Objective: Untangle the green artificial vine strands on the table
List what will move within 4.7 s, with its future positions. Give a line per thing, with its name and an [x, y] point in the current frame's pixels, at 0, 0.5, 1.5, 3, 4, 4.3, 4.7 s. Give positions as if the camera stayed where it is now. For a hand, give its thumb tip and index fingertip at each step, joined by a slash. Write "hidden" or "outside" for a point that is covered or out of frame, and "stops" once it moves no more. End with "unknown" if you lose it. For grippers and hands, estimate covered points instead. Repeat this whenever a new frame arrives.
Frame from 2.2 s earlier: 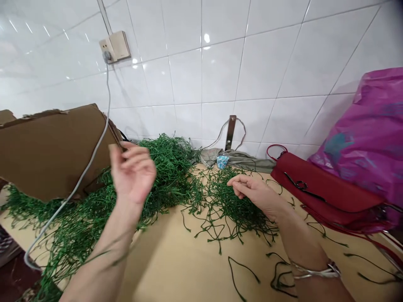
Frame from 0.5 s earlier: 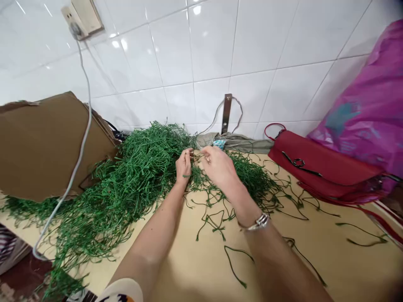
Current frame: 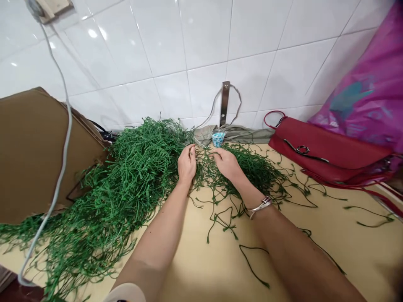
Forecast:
small tangled bunch of green vine strands: [203, 156] [227, 141] [296, 139] [255, 125] [245, 129] [251, 136] [242, 136]
left hand: [192, 148]/[195, 146] [212, 153]/[211, 140] [264, 151]/[272, 145] [217, 144]/[234, 110] [221, 131]/[237, 123] [231, 134]/[242, 134] [238, 135]/[233, 149]
right hand: [214, 156]/[207, 157] [242, 136]/[235, 137] [311, 132]/[304, 122] [285, 120]/[290, 127] [257, 133]/[253, 131] [257, 127]/[256, 139] [256, 130]/[247, 129]

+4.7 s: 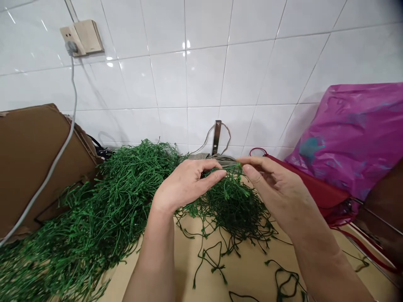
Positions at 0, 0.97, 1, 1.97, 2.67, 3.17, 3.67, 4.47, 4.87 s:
small tangled bunch of green vine strands: [230, 172] [217, 172] [217, 172] [221, 154] [219, 156] [224, 172] [236, 162] [247, 169] [245, 174]
left hand: [228, 171]/[223, 182] [211, 168]/[209, 177] [210, 167]/[209, 175] [222, 151]/[215, 151] unknown
right hand: [242, 169]/[235, 166] [229, 169]/[224, 170] [230, 169]/[225, 169] [222, 177]/[220, 170] [249, 168]/[242, 168] [259, 169]/[250, 169] [272, 165]/[264, 166] [260, 168]/[248, 168] [261, 173]/[249, 174]

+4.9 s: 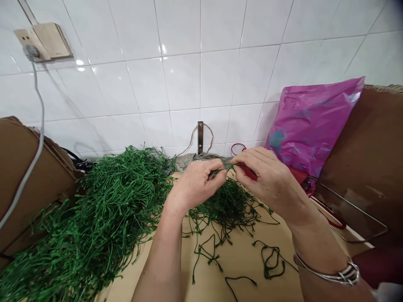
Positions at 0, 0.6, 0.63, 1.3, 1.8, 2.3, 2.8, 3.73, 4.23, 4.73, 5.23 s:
small tangled bunch of green vine strands: [227, 169] [208, 173] [207, 175] [222, 179] [211, 164] [218, 164] [216, 165] [206, 169] [214, 167] [236, 169] [209, 156]
left hand: [224, 172]/[219, 185] [209, 162]/[202, 176] [210, 163]/[204, 176] [226, 173]/[211, 184] [211, 157]/[206, 168] [219, 167]/[214, 171] [213, 163]/[211, 170] [208, 162]/[207, 170] [213, 165]/[209, 175] [229, 165]/[228, 178] [212, 156]/[210, 155]
right hand: [239, 166]/[230, 168] [248, 148]/[237, 145] [246, 147]/[232, 147] [232, 163]/[229, 166] [234, 154]/[226, 153] [224, 163]/[221, 167] [224, 164]/[220, 166] [236, 152]/[231, 151] [215, 165]/[216, 168] [231, 160]/[230, 162] [234, 152]/[226, 151]

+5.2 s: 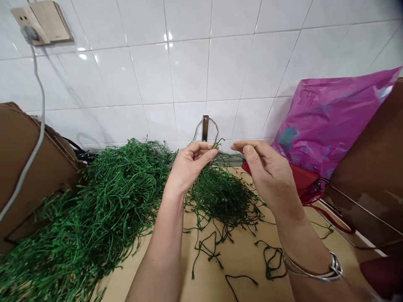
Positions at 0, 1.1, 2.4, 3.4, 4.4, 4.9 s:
small tangled bunch of green vine strands: [215, 151] [215, 156] [206, 153] [230, 155] [240, 156] [228, 152]
left hand: [218, 151]/[216, 150] [218, 135]/[212, 141] [212, 140]/[209, 145] [234, 157]/[218, 171] [242, 161]/[222, 173] [230, 159]/[220, 173]
right hand: [243, 147]/[234, 147] [243, 149]/[243, 150] [244, 150]/[239, 144] [236, 159]/[231, 159] [254, 149]/[251, 152] [238, 152]/[229, 149]

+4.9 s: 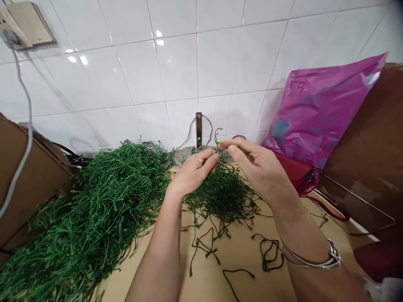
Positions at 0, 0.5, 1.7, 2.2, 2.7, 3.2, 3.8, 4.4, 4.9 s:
small tangled bunch of green vine strands: [219, 148] [218, 157] [221, 155] [216, 153] [225, 151] [199, 143] [208, 151] [190, 145] [185, 142]
left hand: [221, 155]/[212, 170] [217, 161]/[204, 170] [221, 157]/[217, 165] [223, 157]/[215, 161] [228, 154]/[223, 159] [207, 141]/[202, 147] [218, 153]/[216, 153] [202, 143]/[202, 147] [195, 142]/[196, 144]
right hand: [227, 147]/[219, 145] [224, 158]/[220, 158] [224, 157]/[224, 152] [216, 160]/[219, 157] [227, 152]/[234, 149] [253, 141]/[263, 141] [224, 151]/[229, 151] [224, 175]/[226, 175] [221, 192]/[225, 194]

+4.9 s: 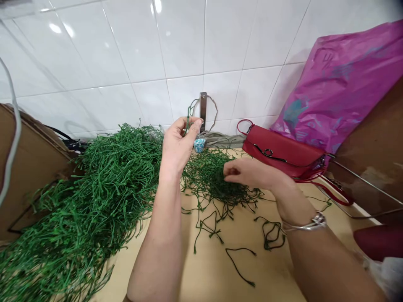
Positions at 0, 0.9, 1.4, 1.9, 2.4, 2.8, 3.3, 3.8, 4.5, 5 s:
small tangled bunch of green vine strands: [190, 122] [227, 135] [224, 135] [186, 137] [215, 130] [213, 133] [209, 138] [223, 136] [232, 138] [210, 132]
left hand: [202, 121]/[203, 125] [231, 142]/[229, 136] [225, 135]/[224, 137] [194, 137]/[195, 140] [220, 132]/[218, 134] [212, 135]/[213, 137] [210, 136]/[208, 139] [225, 138]/[223, 141] [235, 142]/[231, 149] [212, 123]/[220, 125]
right hand: [226, 177]/[230, 178] [240, 141]/[238, 144] [232, 143]/[233, 143] [264, 137]/[268, 142] [237, 138]/[238, 130] [231, 144]/[229, 147] [237, 148]/[231, 146] [235, 139]/[229, 139] [250, 136]/[243, 136] [250, 137]/[242, 137]

